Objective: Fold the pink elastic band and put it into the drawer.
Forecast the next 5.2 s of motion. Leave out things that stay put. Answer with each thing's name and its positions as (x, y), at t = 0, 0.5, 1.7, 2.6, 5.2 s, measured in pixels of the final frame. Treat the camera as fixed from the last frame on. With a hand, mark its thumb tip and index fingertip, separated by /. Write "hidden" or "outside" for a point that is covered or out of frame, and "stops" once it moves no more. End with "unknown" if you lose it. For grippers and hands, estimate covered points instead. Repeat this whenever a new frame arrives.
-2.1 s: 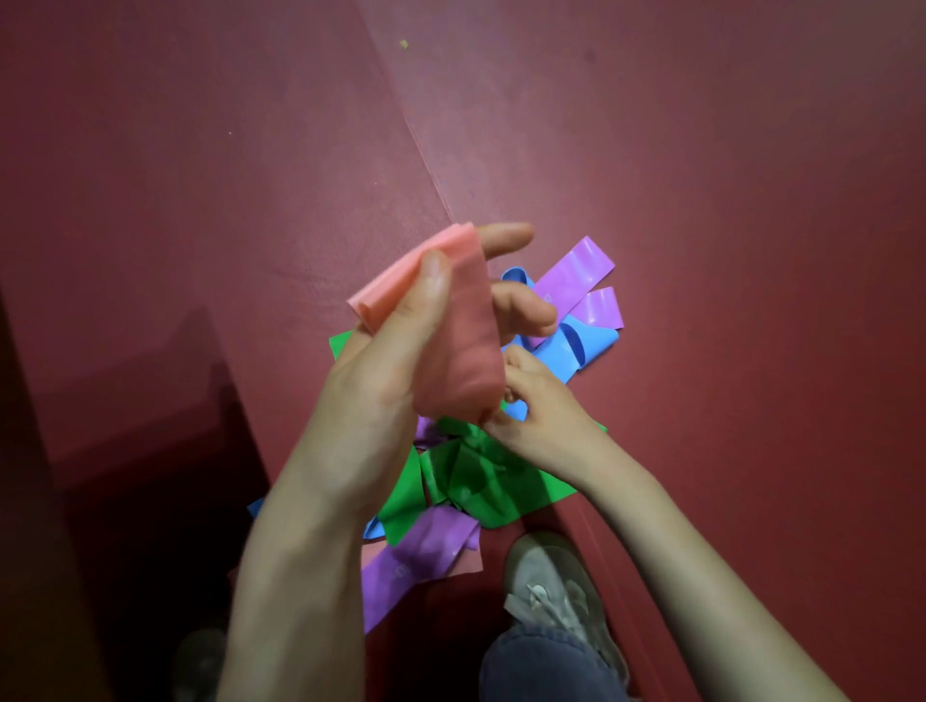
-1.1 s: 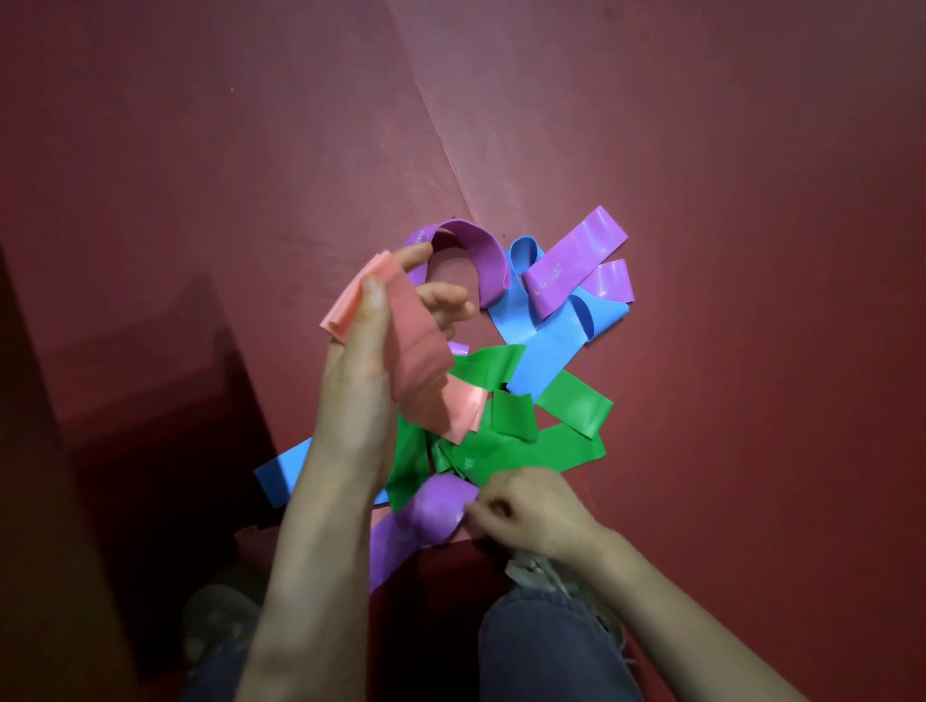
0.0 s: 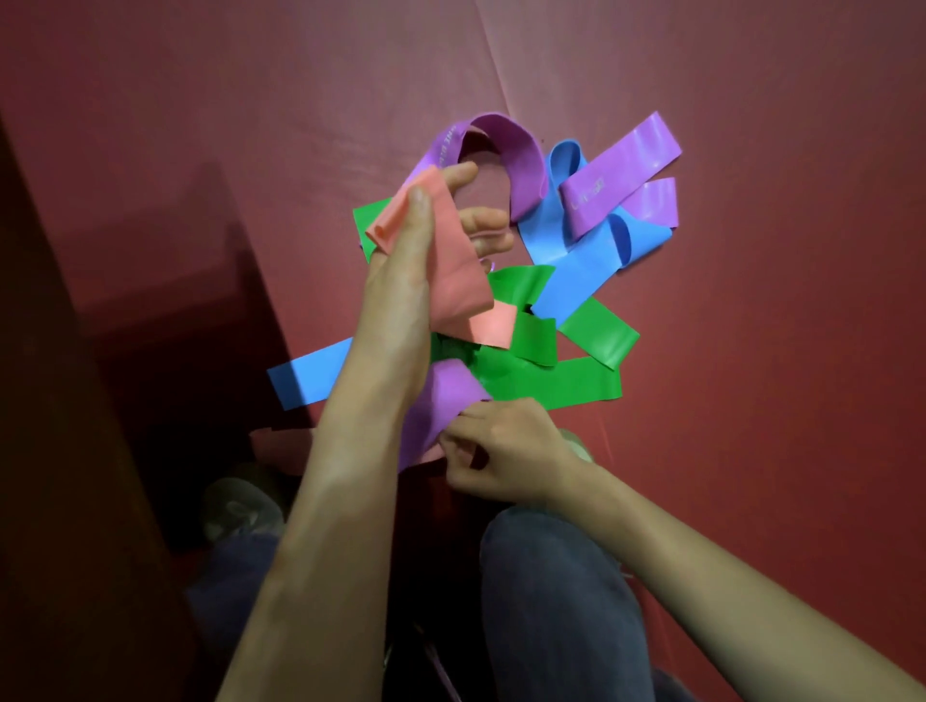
pink elastic band bunch: (454, 261) (498, 255) (487, 238) (492, 255) (588, 107)
single pink elastic band: (287, 449) (518, 339) (552, 261) (522, 324) hidden
left hand: (429, 182)/(483, 171) (483, 184)/(532, 181) (513, 241)/(544, 229) (543, 264)/(563, 257) unknown
right hand: (451, 450)/(456, 455) (569, 298)/(564, 302) (567, 231)/(574, 237) (499, 255)/(492, 261) (554, 373)/(538, 315)

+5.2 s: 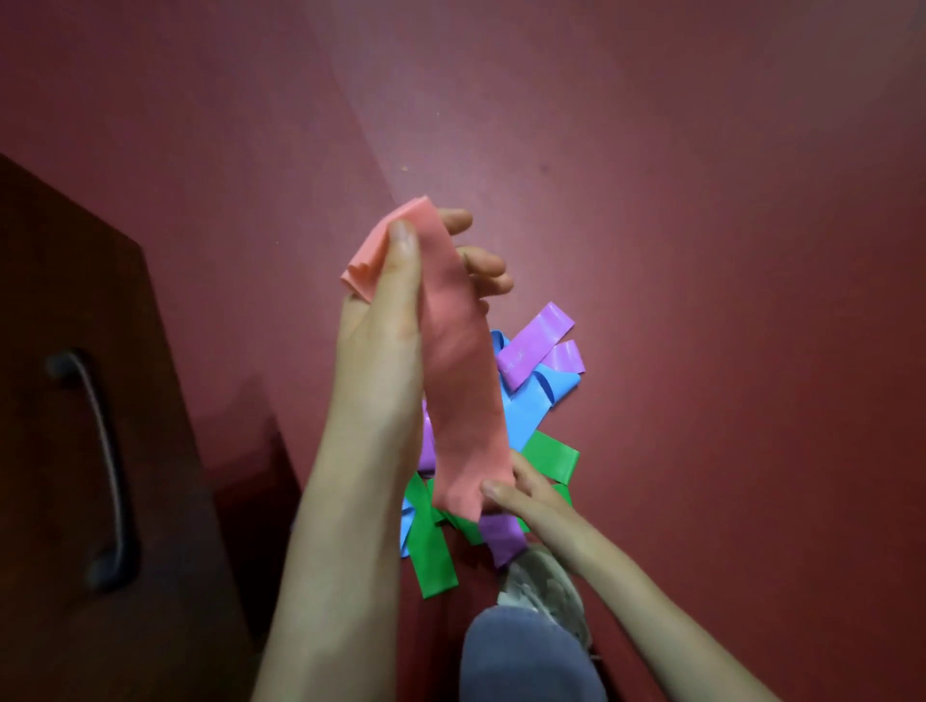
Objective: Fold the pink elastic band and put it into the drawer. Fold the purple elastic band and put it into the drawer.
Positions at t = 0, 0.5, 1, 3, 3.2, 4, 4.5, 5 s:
pink elastic band bunch: (460, 362) (397, 315) (165, 433) (74, 585) (80, 583) outside outside hidden
right hand: (476, 496)/(469, 460) (550, 589)/(508, 536) outside outside outside (17, 476)/(46, 448) (648, 517)/(614, 476) (563, 520)/(542, 498)

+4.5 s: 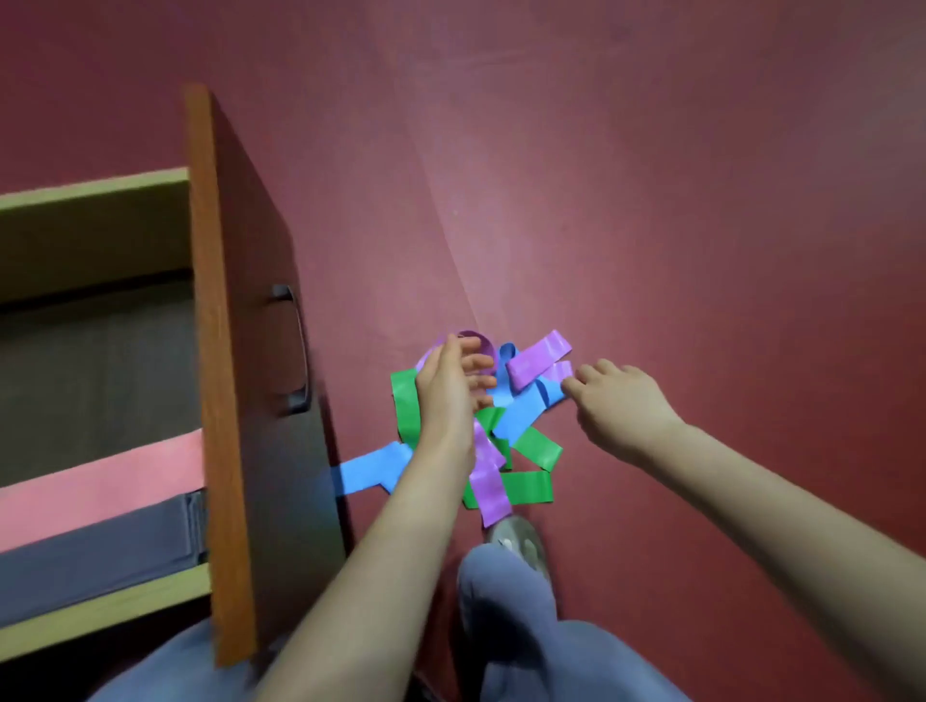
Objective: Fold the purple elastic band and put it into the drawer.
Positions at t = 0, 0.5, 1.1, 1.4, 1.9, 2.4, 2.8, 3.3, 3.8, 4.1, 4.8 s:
purple elastic band: (488, 478) (488, 478) (484, 462) (485, 455) (510, 430) (482, 380) (480, 431) (481, 427) (475, 421) (472, 421) (473, 384)
purple elastic band: (466, 337) (466, 337) (466, 337) (466, 337) (466, 337) (466, 337) (466, 337) (466, 337) (463, 366) (517, 428) (489, 408)
left hand: (452, 336)/(479, 342) (459, 389)/(477, 392) (467, 430)/(479, 430) (487, 437)/(498, 439) (521, 412)/(543, 416) (472, 348)/(505, 357) (474, 371)/(495, 374) (471, 391)/(492, 393) (464, 379)/(484, 384) (459, 379)/(481, 381) (466, 374)/(510, 388)
right hand: (608, 459)/(589, 426) (546, 491)/(533, 470) (480, 504)/(484, 503) (488, 444)/(486, 448) (505, 398)/(497, 394) (493, 457)/(472, 432) (511, 490)/(506, 479) (502, 369)/(491, 357) (493, 374)/(490, 374) (544, 418)/(543, 426) (485, 395)/(491, 376)

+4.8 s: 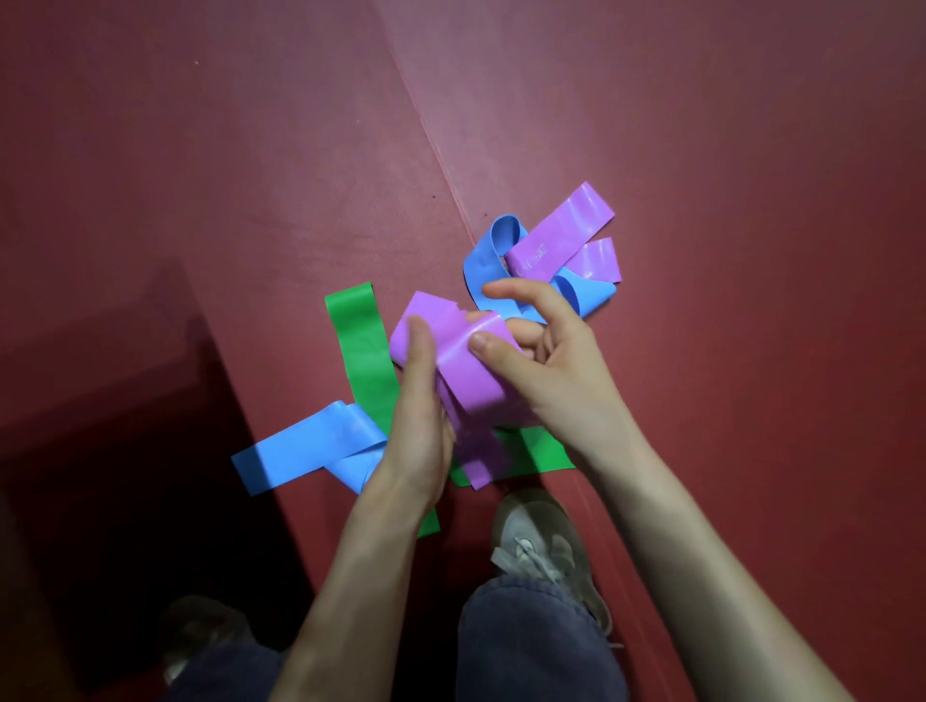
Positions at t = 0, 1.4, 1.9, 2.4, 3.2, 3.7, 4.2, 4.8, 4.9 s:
purple elastic band: (438, 321) (485, 452) (482, 427) (475, 341) (469, 340) (458, 343) (453, 357) (469, 368) (474, 371)
purple elastic band: (477, 373) (483, 397) (508, 347) (486, 311) (469, 317) (456, 328) (451, 340) (468, 354) (474, 357)
purple elastic band: (561, 236) (561, 236) (561, 236) (561, 236) (561, 236) (560, 256) (575, 383) (576, 403) (576, 402)
left hand: (418, 303)/(518, 320) (474, 346)/(532, 363) (490, 284)/(555, 320) (432, 240)/(550, 285) (427, 247)/(524, 305) (404, 266)/(505, 308) (403, 280)/(496, 318) (424, 291)/(507, 327) (429, 295)/(512, 327)
right hand: (467, 343)/(476, 299) (454, 348)/(464, 245) (511, 405)/(488, 379) (512, 400)/(506, 389) (552, 327)/(539, 310) (555, 296)/(570, 309) (581, 402)/(587, 419) (564, 330)/(566, 317) (566, 337)/(565, 331)

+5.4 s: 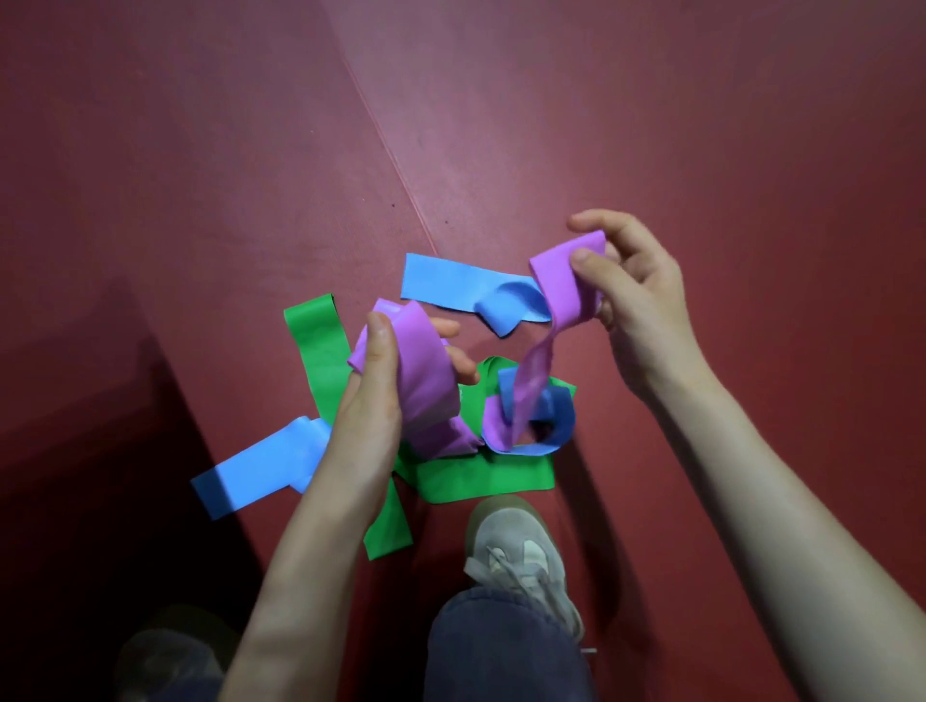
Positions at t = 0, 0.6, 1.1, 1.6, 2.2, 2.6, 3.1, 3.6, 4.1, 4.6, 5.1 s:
purple elastic band: (424, 376) (434, 350) (468, 379) (476, 397) (449, 329) (430, 297) (450, 313) (364, 306) (344, 366) (349, 403) (350, 397)
purple elastic band: (557, 311) hidden (441, 389) (459, 402) hidden (419, 287) (433, 298) (337, 302) (326, 365) (323, 407) (336, 396)
purple elastic band: (380, 342) (380, 342) (380, 342) (380, 342) (380, 342) (380, 342) (380, 342) (380, 342) (380, 342) (380, 342) (362, 312)
left hand: (382, 303)/(460, 331) (486, 338)/(510, 359) (465, 332)/(501, 363) (474, 366)/(508, 366) (451, 260)/(511, 292) (412, 236)/(499, 246) (444, 238)/(512, 262) (260, 208)/(393, 232) (238, 248)/(330, 255) (296, 330)/(354, 331) (300, 318)/(355, 325)
right hand: (571, 254)/(575, 220) (446, 360)/(453, 299) (439, 392)/(468, 339) (448, 405)/(483, 353) (510, 376)/(520, 317) (481, 348)/(478, 345) (464, 380)/(469, 381) (438, 397)/(431, 382) (448, 446)/(456, 451) (453, 361)/(448, 374) (374, 313)/(393, 339)

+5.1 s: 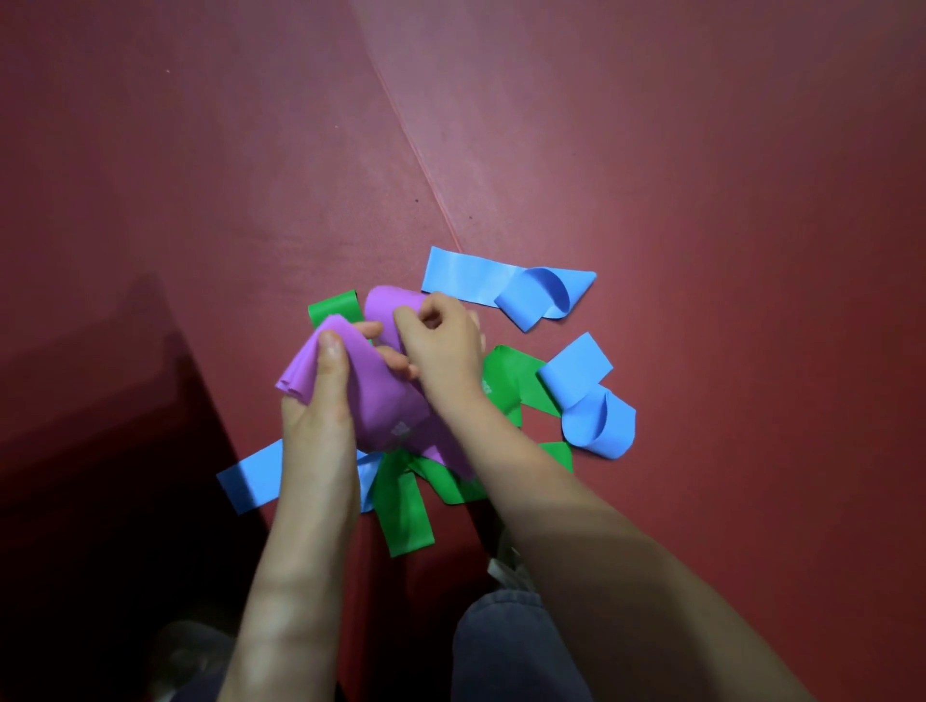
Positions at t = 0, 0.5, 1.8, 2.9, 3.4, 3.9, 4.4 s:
purple elastic band: (379, 394) (430, 363) (438, 372) (468, 405) (534, 402) hidden hidden
purple elastic band: (391, 308) (522, 409) (515, 443) (515, 457) hidden hidden hidden
left hand: (331, 314)/(384, 322) (416, 325)/(460, 340) (504, 353)/(490, 333) (541, 446)/(520, 372) (588, 364)/(611, 343) unknown
right hand: (399, 310)/(419, 336) (524, 405)/(506, 378) (461, 380)/(464, 369) (482, 395)/(468, 374) (591, 418)/(510, 307) (552, 485)/(519, 306) unknown

